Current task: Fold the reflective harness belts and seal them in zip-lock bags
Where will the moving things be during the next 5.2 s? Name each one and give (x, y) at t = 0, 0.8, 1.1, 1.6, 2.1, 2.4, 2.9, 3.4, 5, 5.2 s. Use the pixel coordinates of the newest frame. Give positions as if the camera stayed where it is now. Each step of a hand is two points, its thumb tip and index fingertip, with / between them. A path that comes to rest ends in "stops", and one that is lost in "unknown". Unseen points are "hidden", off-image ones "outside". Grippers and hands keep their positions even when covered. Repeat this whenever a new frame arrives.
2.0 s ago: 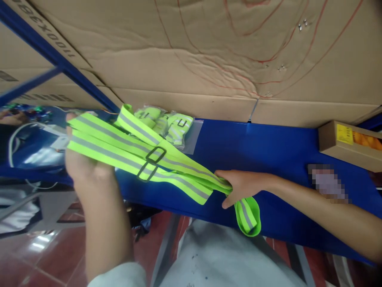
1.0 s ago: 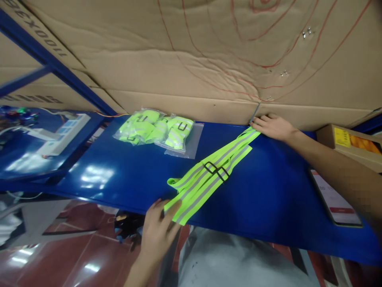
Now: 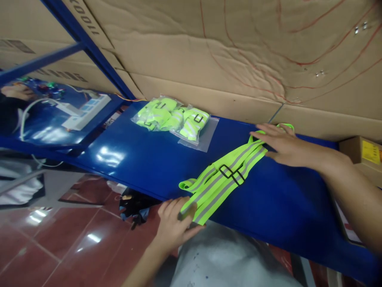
neon green reflective harness belt: (230, 173) (235, 158) (228, 177) (232, 161) (228, 170) (230, 164) (231, 168) (226, 168) stops
left hand: (203, 222)/(196, 207) (218, 211)/(209, 204) (216, 206)/(209, 203) (217, 203)/(209, 203) (216, 202)/(209, 203) (217, 203)/(207, 202) (209, 179)/(204, 165) (192, 166)/(191, 164) (209, 192)/(205, 173) (210, 191)/(203, 172)
right hand: (259, 148)/(247, 134) (206, 175)/(220, 180) (209, 165)/(225, 170) (218, 168)/(198, 168) (215, 166)/(228, 166) (217, 156)/(207, 156) (237, 160)/(220, 153) (225, 157)/(229, 158) (265, 131)/(268, 138) (272, 126)/(268, 129)

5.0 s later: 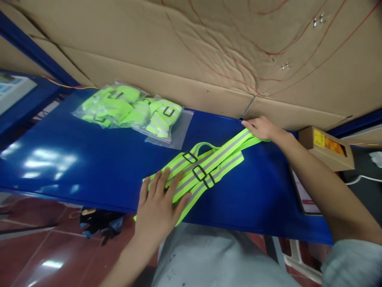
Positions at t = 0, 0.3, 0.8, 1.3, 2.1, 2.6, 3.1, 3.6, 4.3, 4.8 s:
neon green reflective harness belt: (203, 167) (202, 166) (203, 165) (204, 166) (201, 166) (212, 165) (216, 164) (218, 168) stops
left hand: (187, 194)/(181, 173) (187, 193)/(178, 173) (184, 193)/(176, 175) (184, 194)/(177, 177) (176, 205)/(175, 189) (206, 243)/(208, 210) (193, 229)/(200, 225) (197, 225)/(210, 220) (205, 212)/(210, 204) (208, 208)/(211, 199)
right hand: (241, 124)/(243, 131) (246, 119)/(244, 122) (262, 125)/(259, 125) (264, 129)/(262, 129) (218, 144)/(213, 137) (211, 129)/(208, 119) (220, 242)/(211, 229) (220, 241)/(212, 223) (231, 215)/(222, 211) (229, 210)/(223, 195)

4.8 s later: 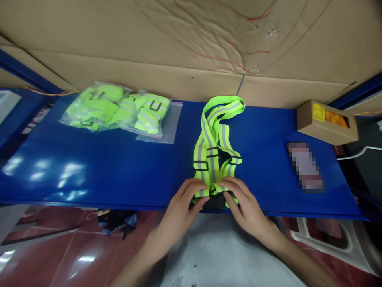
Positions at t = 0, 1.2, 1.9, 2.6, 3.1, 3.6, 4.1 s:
neon green reflective harness belt: (214, 155) (214, 159) (211, 163) (211, 158) (210, 148) (209, 148) (211, 151)
right hand: (226, 196)/(219, 183) (220, 198)/(206, 182) (200, 157)/(197, 153) (197, 151)/(194, 146) (202, 180)/(189, 171) (208, 172)/(198, 171) (223, 215)/(214, 201)

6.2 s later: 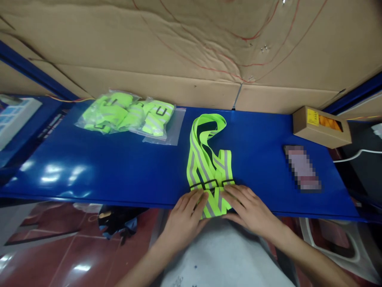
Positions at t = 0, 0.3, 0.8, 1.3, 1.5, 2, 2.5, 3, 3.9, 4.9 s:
neon green reflective harness belt: (209, 171) (207, 172) (208, 173) (209, 169) (213, 173) (215, 169) (219, 169) (218, 168) (218, 168) (220, 174)
left hand: (213, 216)/(209, 195) (214, 200)/(205, 197) (204, 195)/(201, 184) (224, 203)/(218, 180) (222, 201)/(219, 181) (224, 203)/(221, 183) (225, 204)/(221, 183) (225, 203)/(220, 182) (225, 200)/(221, 179) (212, 207)/(219, 192)
right hand: (225, 217)/(221, 194) (223, 198)/(224, 195) (220, 197)/(224, 196) (223, 175)/(224, 172) (230, 153)/(223, 141) (228, 145)/(222, 145) (234, 148)/(231, 151) (234, 141)/(226, 144) (238, 151)/(233, 138) (232, 214)/(220, 203)

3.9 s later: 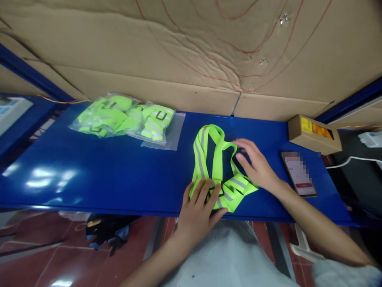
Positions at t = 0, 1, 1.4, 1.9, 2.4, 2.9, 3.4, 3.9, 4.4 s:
neon green reflective harness belt: (218, 174) (220, 180) (223, 178) (216, 175) (216, 191) (217, 192) (217, 184) (217, 181) (223, 191)
left hand: (225, 207)/(221, 185) (211, 213)/(218, 198) (229, 206)/(219, 192) (225, 189)/(218, 185) (224, 183)/(223, 185) (218, 209)/(212, 192) (211, 170)/(207, 169) (213, 173)/(211, 166) (207, 201)/(222, 195)
right hand: (239, 157)/(234, 144) (232, 221)/(220, 209) (233, 191)/(230, 198) (222, 202)/(220, 182) (220, 219)/(216, 199) (214, 202)/(221, 199) (220, 197)/(221, 182) (221, 199)/(216, 180) (238, 202)/(233, 174)

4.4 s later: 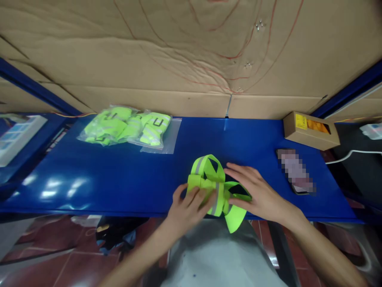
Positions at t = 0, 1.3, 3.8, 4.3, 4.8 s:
neon green reflective harness belt: (216, 191) (215, 175) (177, 170) (184, 168) (201, 155)
left hand: (201, 202)/(215, 196) (188, 193)/(198, 186) (107, 174)/(99, 158) (179, 175)/(176, 157) (196, 154)/(190, 150)
right hand: (231, 201)/(225, 174) (239, 206)/(222, 206) (253, 150)/(255, 134) (202, 185)/(200, 177) (213, 162)/(216, 147)

